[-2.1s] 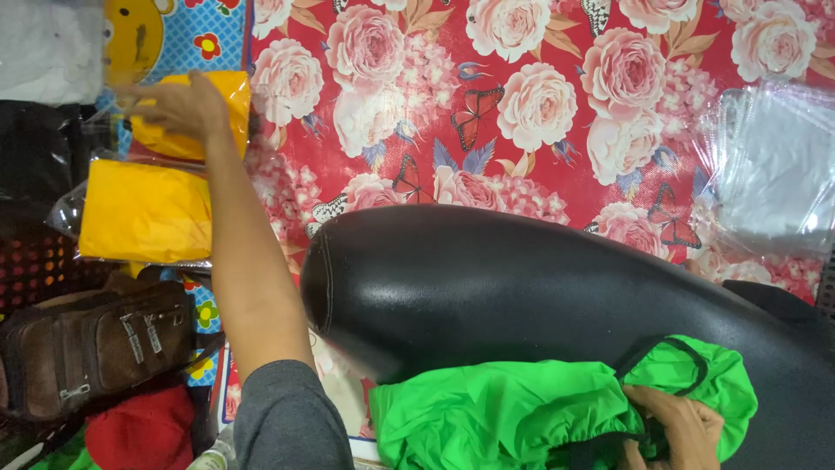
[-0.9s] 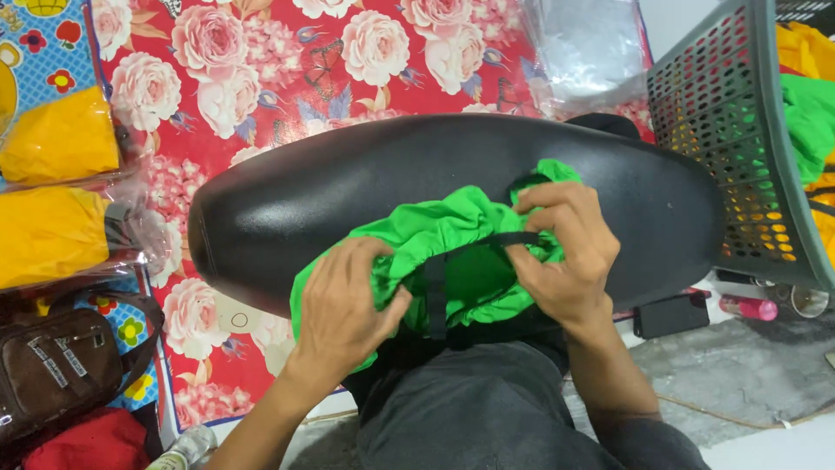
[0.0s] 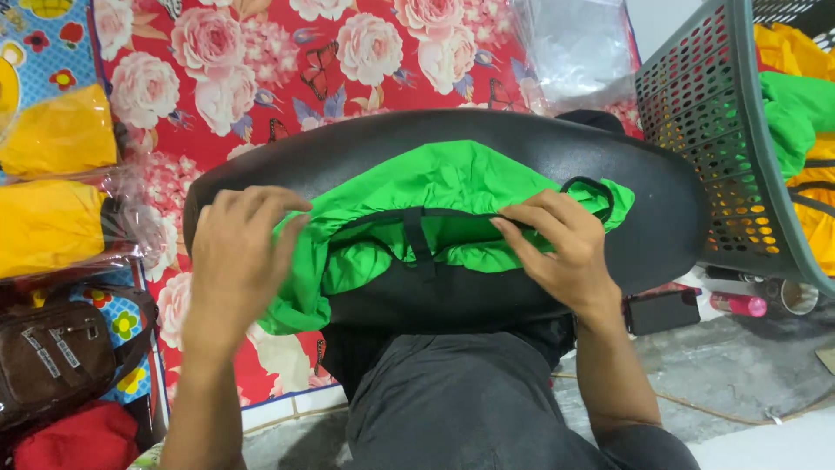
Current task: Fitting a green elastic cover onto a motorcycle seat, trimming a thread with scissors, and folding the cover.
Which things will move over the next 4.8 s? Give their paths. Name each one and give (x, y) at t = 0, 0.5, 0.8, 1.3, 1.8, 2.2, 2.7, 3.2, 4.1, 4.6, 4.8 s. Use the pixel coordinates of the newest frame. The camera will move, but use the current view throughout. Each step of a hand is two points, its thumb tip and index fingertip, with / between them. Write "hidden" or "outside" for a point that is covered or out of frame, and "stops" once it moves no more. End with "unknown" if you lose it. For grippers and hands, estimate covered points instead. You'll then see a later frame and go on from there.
green elastic seat cover: (431, 215) (413, 209) (414, 205) (412, 203) (414, 205) (416, 206) (420, 203) (423, 208) (428, 219) stops
left hand: (302, 214)/(306, 202) (398, 238)/(390, 204) (414, 237)/(408, 214) (411, 238)/(417, 247) (398, 253)/(407, 242) (406, 256)/(401, 248) (444, 263)/(438, 241) (393, 231)/(402, 240) (345, 244)/(359, 262) (366, 237)/(378, 253) (351, 234)/(364, 250)
right hand: (500, 212)/(499, 211) (493, 227)/(498, 223) (497, 227)/(488, 229) (434, 244)/(423, 240) (443, 238)/(442, 242) (452, 235)/(453, 242) (450, 232)/(456, 238) (460, 237)/(459, 235) (574, 227)/(564, 239) (543, 223)/(539, 232) (552, 224)/(544, 233)

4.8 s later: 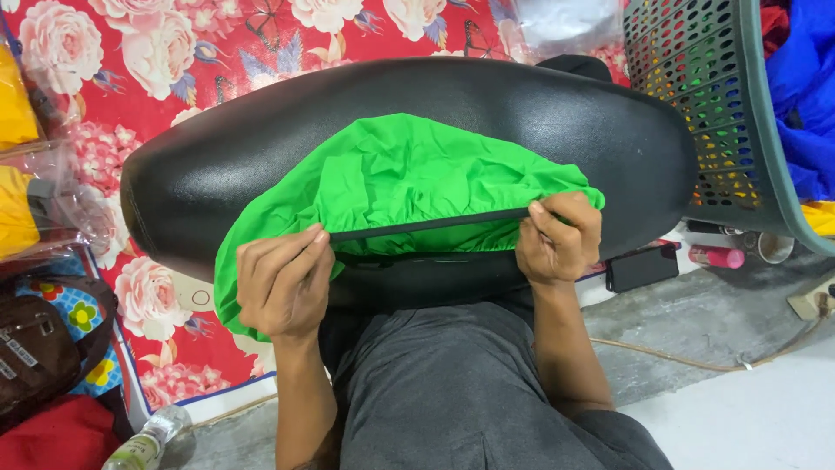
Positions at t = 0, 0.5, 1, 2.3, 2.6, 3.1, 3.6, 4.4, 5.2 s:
green elastic seat cover: (398, 193) (393, 196) (382, 209) (393, 206) (378, 207) (374, 209) (385, 208) (369, 221) (370, 222)
left hand: (314, 220)/(330, 238) (307, 229)/(322, 247) (329, 232)/(342, 255) (356, 257)/(340, 203) (445, 238)/(433, 214) (357, 225)/(367, 240) (313, 230)/(323, 246) (342, 231)/(355, 243) (304, 248)/(333, 255)
right hand: (537, 194)/(528, 205) (533, 199)/(526, 205) (506, 212)/(508, 236) (550, 174)/(544, 198) (547, 206)/(553, 226) (541, 197)/(541, 215) (581, 192)/(573, 213) (532, 209)/(522, 231) (528, 216)/(538, 234)

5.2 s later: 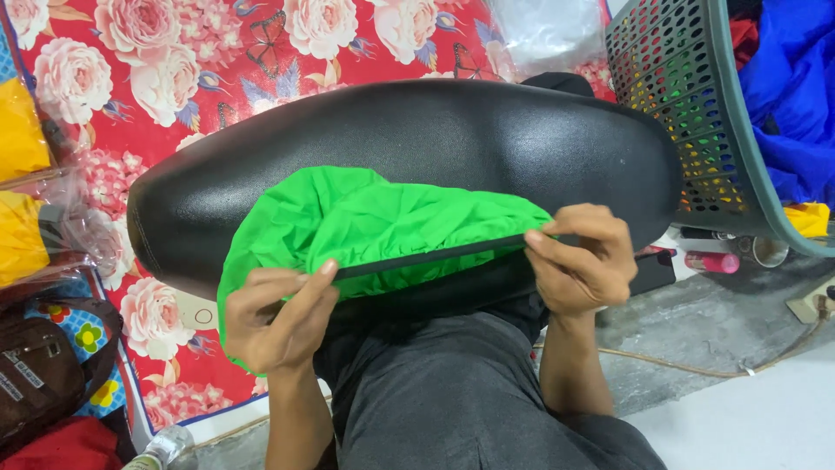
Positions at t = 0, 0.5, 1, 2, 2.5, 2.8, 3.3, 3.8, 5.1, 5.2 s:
green elastic seat cover: (365, 232) (367, 224) (341, 241) (412, 250) (410, 260) (410, 263) (413, 262) (409, 267) (445, 236) (490, 223)
left hand: (303, 259)/(330, 265) (362, 257)/(366, 239) (435, 252)/(443, 256) (313, 267)/(307, 275) (272, 245)/(279, 257) (346, 256)/(354, 252) (305, 235)/(322, 258) (311, 249)/(317, 259) (332, 225)/(348, 242) (360, 248)/(356, 260)
right hand: (517, 223)/(528, 240) (510, 211)/(516, 228) (469, 250)/(460, 261) (560, 203)/(565, 210) (557, 193)/(555, 203) (506, 231)/(498, 225) (540, 199)/(545, 233) (513, 207)/(517, 206) (567, 173)/(561, 198) (600, 167)/(603, 179)

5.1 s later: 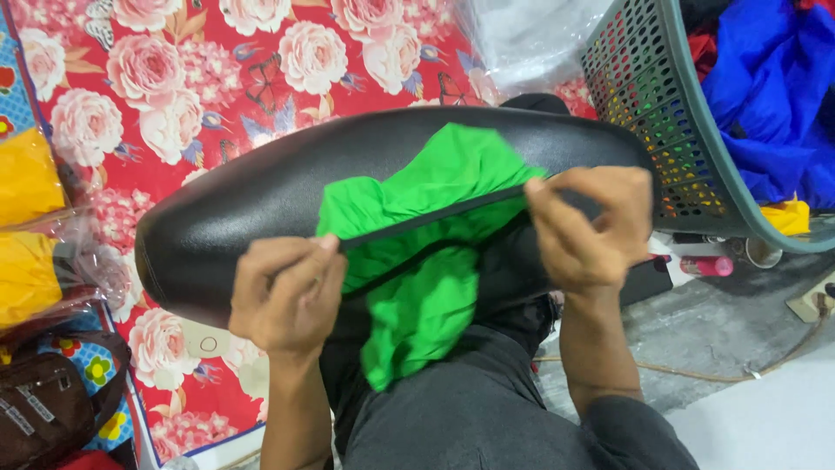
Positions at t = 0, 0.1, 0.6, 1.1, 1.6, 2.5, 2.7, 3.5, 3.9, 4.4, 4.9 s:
green elastic seat cover: (424, 235) (465, 221) (430, 202) (432, 200) (437, 205) (432, 221) (435, 219) (420, 206) (417, 200) (424, 197) (428, 197)
left hand: (319, 231)/(334, 245) (347, 253)/(342, 261) (290, 236)/(300, 251) (296, 244)/(300, 255) (299, 267)/(293, 273) (301, 248)/(311, 277) (341, 267)/(338, 259) (428, 258)/(424, 253) (416, 214)/(431, 218) (419, 217)/(431, 217) (409, 221)/(410, 217)
right hand: (531, 171)/(529, 196) (560, 164)/(562, 174) (476, 198)/(472, 199) (465, 206)/(467, 214) (500, 217)/(499, 210) (493, 214)/(492, 232) (482, 224)/(474, 222) (466, 218)/(473, 241) (466, 233)/(461, 229) (468, 223)/(463, 217) (471, 269)/(455, 257)

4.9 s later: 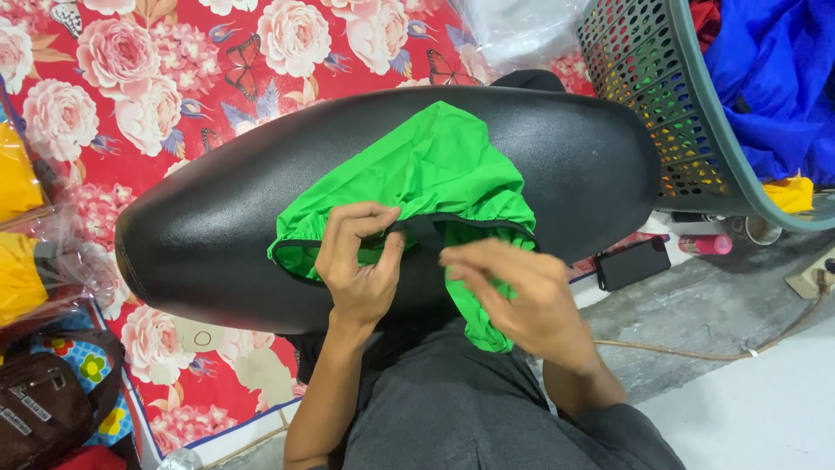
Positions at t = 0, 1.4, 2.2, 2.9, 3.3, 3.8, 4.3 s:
green elastic seat cover: (415, 193) (418, 201) (424, 205) (433, 213) (431, 231) (420, 230) (409, 233)
left hand: (397, 219)/(397, 216) (416, 224)/(423, 221) (338, 224)/(350, 238) (383, 225)/(396, 229) (335, 227)/(346, 240) (322, 226)/(338, 223) (334, 234)/(337, 224)
right hand: (462, 267)/(445, 256) (499, 208)/(502, 227) (544, 203)/(542, 223) (566, 181)/(559, 195) (535, 198)/(536, 210) (515, 178)/(511, 193) (492, 199)/(503, 174)

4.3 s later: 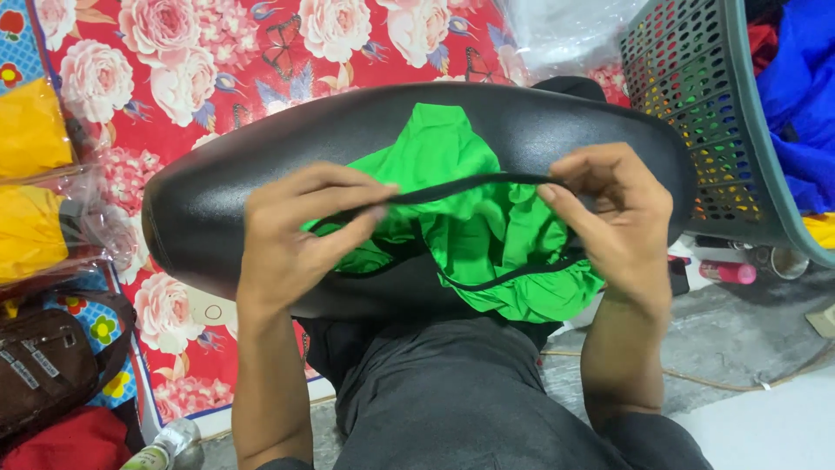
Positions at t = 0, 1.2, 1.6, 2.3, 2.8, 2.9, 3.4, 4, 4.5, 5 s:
green elastic seat cover: (457, 215) (423, 178) (425, 177) (419, 181) (418, 185) (419, 185) (422, 182) (427, 173) (427, 181) (427, 192)
left hand: (383, 207)/(389, 197) (482, 212)/(487, 219) (489, 206)/(486, 202) (497, 220)/(490, 213) (489, 216)/(482, 215) (488, 218)/(481, 219) (499, 223)/(492, 226) (497, 212)/(488, 210) (476, 207)/(458, 200) (462, 199)/(442, 196)
right hand: (544, 192)/(560, 167) (523, 209)/(527, 232) (525, 222)/(530, 196) (500, 227)/(493, 216) (498, 223)/(506, 208) (506, 219)/(508, 204) (521, 201)/(514, 203) (509, 224)/(506, 217) (615, 227)/(619, 213) (621, 247)/(621, 239)

